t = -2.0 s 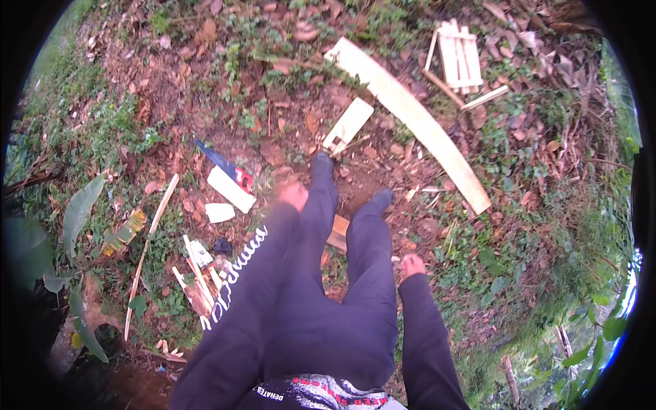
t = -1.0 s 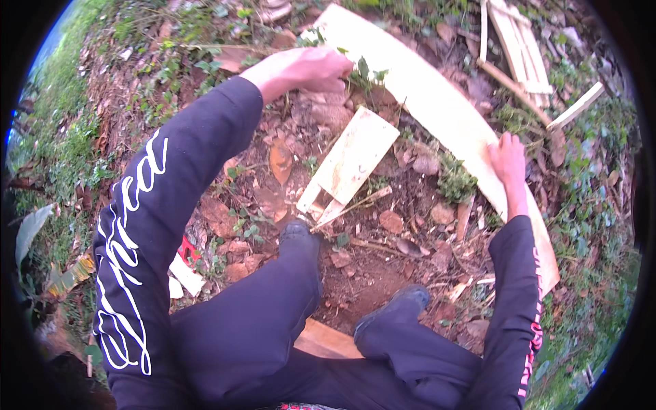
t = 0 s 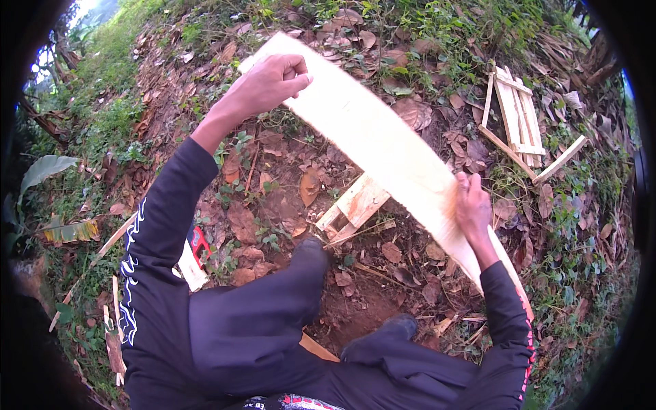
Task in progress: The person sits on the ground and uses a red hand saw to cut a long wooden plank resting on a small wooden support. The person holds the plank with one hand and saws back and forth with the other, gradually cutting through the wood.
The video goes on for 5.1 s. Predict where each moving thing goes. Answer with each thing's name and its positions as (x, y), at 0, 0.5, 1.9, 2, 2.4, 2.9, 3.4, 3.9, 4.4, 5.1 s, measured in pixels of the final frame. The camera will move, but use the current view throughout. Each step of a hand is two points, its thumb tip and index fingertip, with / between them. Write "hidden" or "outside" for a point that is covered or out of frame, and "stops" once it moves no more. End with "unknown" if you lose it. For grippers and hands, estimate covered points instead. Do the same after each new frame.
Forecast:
long pale wooden plank: (400, 164) (400, 214) (433, 209) (433, 209) (433, 209) (433, 209) (433, 209) (433, 209) (388, 275) (378, 229)
left hand: (311, 78)/(301, 83) (334, 153)/(329, 145) (339, 402)/(340, 391) outside/(343, 407) outside unknown
right hand: (461, 176)/(464, 192) (421, 231)/(425, 206) (456, 409)/(466, 406) outside outside (371, 409)/(379, 409) (367, 393)/(372, 393) (422, 405)/(425, 401) (421, 269)/(431, 262) (398, 235)/(412, 227)

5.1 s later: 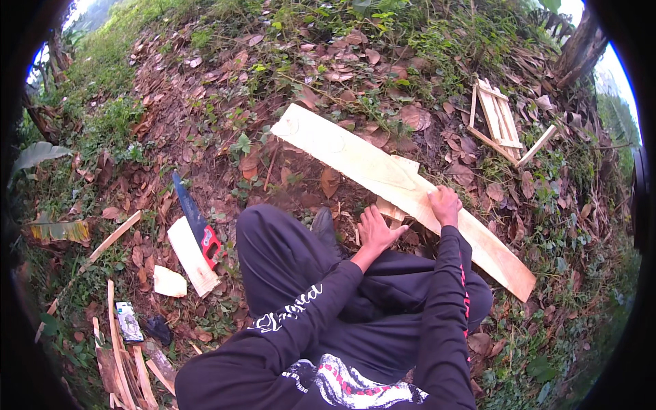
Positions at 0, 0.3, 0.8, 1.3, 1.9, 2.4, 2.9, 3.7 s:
long pale wooden plank: (412, 194) (400, 188) (392, 199) (399, 202) (394, 212) (388, 207) (392, 215) (414, 202)
red-handled hand saw: (197, 222) (197, 222) (197, 222) (197, 222) (197, 222) (191, 229) (148, 238) (334, 185)
left hand: (405, 227)/(374, 207) (394, 222)/(367, 198) (373, 235)/(349, 211) (210, 283)/(200, 279) (211, 298)/(199, 293) (204, 274)/(196, 265) (132, 266)/(130, 262) (329, 227)/(330, 244)
right hand: (430, 194)/(439, 189) (414, 195)/(426, 180) (406, 202)/(416, 189) (407, 206)/(420, 194) (411, 220)/(425, 206) (407, 218)/(421, 204) (406, 220)/(419, 206) (412, 191)/(428, 184)

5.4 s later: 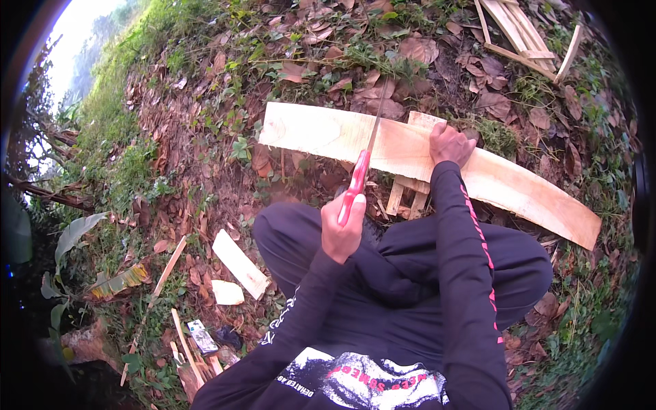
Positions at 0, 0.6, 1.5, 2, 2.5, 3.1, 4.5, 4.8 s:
long pale wooden plank: (436, 159) (448, 160) (454, 164) (450, 161) (444, 156) (415, 158) (424, 157) (444, 157)
red-handled hand saw: (366, 156) (369, 184) (371, 182) (382, 150) (374, 146) (299, 196) (312, 214) (373, 140)
left hand: (358, 198)/(359, 211) (357, 231)/(359, 236) (352, 236)/(357, 233) (367, 203)/(364, 216) (357, 194)/(359, 198) (316, 241)/(315, 248) (318, 255)/(319, 260) (359, 184)/(357, 198)
right hand: (444, 123)/(446, 139) (446, 117)/(446, 134) (447, 118)/(446, 138) (445, 115)/(446, 136) (445, 116)/(446, 137) (427, 122)/(436, 140) (433, 122)/(440, 141) (445, 113)/(447, 134)

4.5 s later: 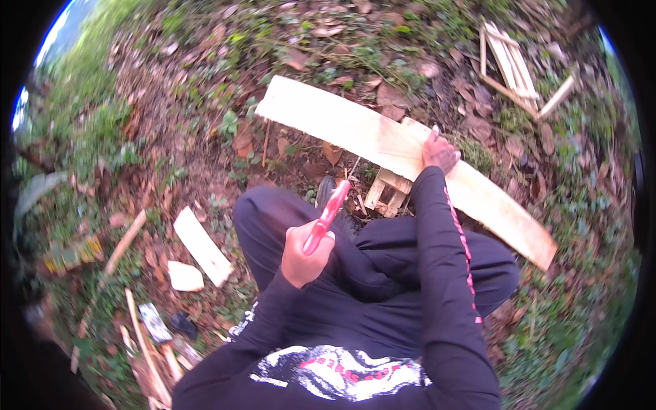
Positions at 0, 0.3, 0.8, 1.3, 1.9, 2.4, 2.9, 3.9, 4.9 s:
long pale wooden plank: (420, 156) (431, 160) (439, 160) (439, 158) (440, 158) (433, 158) (429, 157) (420, 156) (419, 154)
red-handled hand saw: (346, 182) (395, 127) (393, 164) (404, 148) (410, 122) (406, 116) (396, 119) (374, 125) (368, 130)
left hand: (334, 230)/(334, 236) (380, 165)/(375, 178) (377, 220)/(371, 225) (384, 187)/(387, 194) (386, 152)/(389, 166) (385, 146)/(388, 160) (376, 153)/(378, 166) (358, 156)/(359, 168) (354, 162)/(353, 173)
right hand: (436, 126)/(436, 145) (446, 121)/(442, 139) (451, 120)/(445, 138) (452, 118)/(447, 136) (450, 118)/(446, 136) (445, 119)/(441, 137) (442, 118)/(440, 135) (432, 121)/(434, 137) (430, 123)/(432, 138)

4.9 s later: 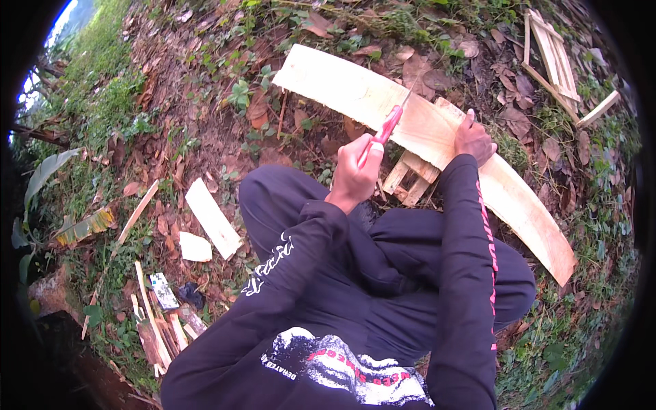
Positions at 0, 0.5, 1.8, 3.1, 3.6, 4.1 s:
long pale wooden plank: (451, 143) (450, 140) (458, 139) (435, 141) stops
red-handled hand saw: (396, 113) (411, 129) (207, 268) (276, 118) (293, 107) (319, 118)
left hand: (375, 151)/(372, 163) (386, 181)/(384, 186) (196, 337)/(211, 325) (231, 196)/(255, 200) (242, 183)/(270, 187) (262, 197)/(291, 197)
right hand: (469, 112)/(469, 128) (476, 105)/(475, 121) (458, 155)/(480, 154) (417, 52)/(426, 48) (473, 44)/(469, 52) unknown

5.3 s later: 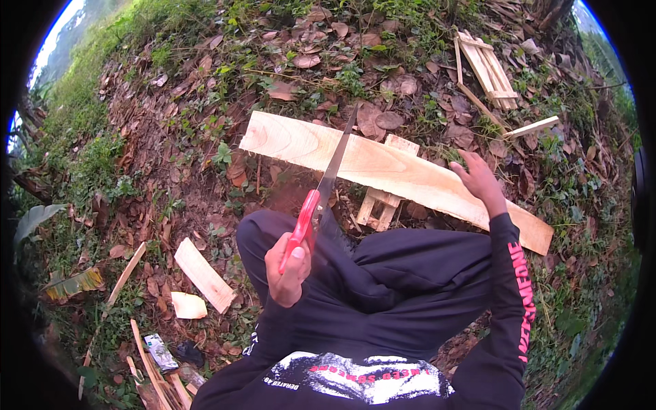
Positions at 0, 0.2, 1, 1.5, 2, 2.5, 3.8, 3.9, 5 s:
long pale wooden plank: (402, 174) (402, 174) (397, 174) (397, 170) (406, 170) (407, 171) outside outside (428, 177)
red-handled hand saw: (324, 189) (330, 191) (338, 192) (341, 200) (357, 187) (367, 167) (321, 325) (332, 329) (370, 220)
left hand: (301, 247)/(307, 252) (305, 246)/(311, 251) (325, 249)/(326, 252) (333, 248)/(335, 251) (345, 230)/(346, 238) (352, 215)/(354, 222) (323, 318)/(320, 327) (333, 322)/(326, 328) (342, 277)/(346, 286)
right hand: (456, 164)/(464, 148) (416, 145)/(432, 138) (406, 139)/(419, 137) (406, 140)/(418, 138) (413, 137)/(424, 137) (410, 140)/(425, 138) (572, 337)/(579, 314) (570, 370)/(577, 349) (417, 133)/(429, 135)

